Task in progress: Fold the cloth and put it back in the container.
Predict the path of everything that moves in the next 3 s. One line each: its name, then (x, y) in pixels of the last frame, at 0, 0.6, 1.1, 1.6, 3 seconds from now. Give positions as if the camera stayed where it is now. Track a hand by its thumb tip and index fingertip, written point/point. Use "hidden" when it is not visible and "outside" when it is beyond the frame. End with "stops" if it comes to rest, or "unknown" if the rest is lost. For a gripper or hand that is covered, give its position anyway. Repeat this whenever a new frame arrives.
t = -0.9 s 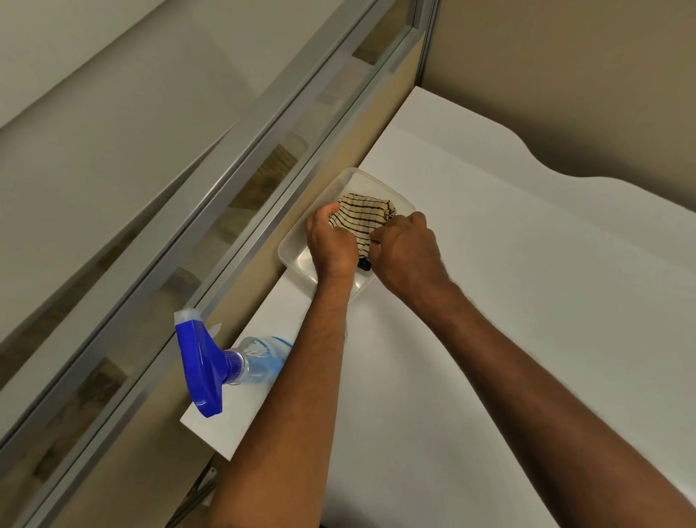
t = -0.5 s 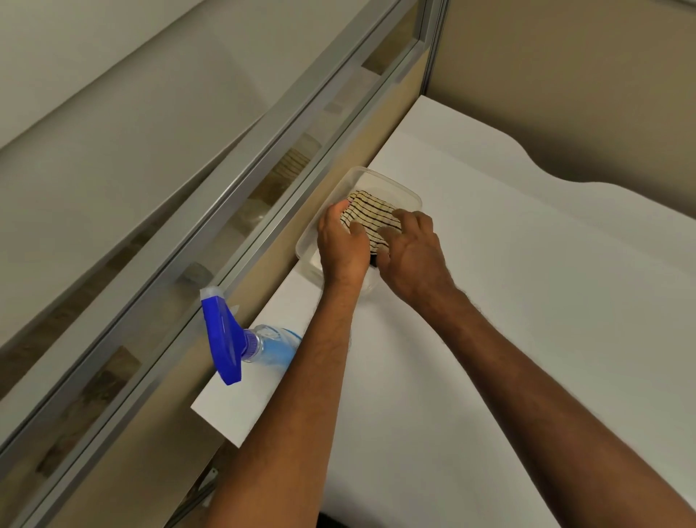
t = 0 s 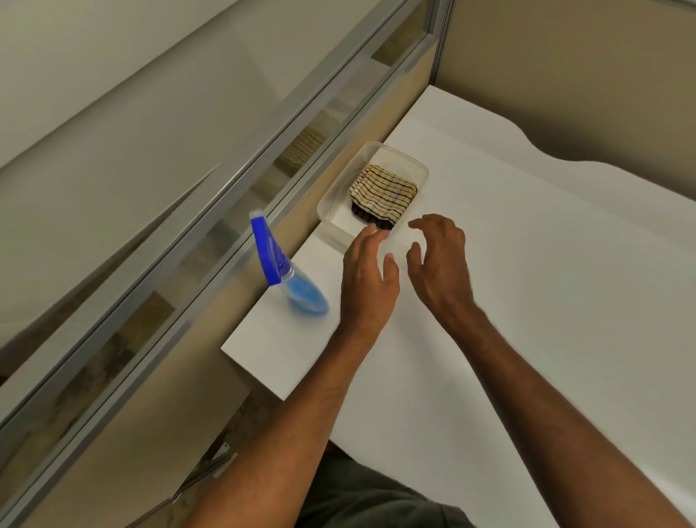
blue spray bottle: (288, 273) (288, 273) (287, 271) (316, 241) (343, 194)
left hand: (391, 260)/(384, 236) (327, 354)/(300, 331) (329, 335)/(287, 308) (324, 327)/(291, 303) (328, 307)/(300, 288)
right hand: (418, 248)/(414, 228) (343, 308)/(352, 275) (286, 304)/(305, 262) (314, 265)/(329, 232) (340, 215)/(361, 183)

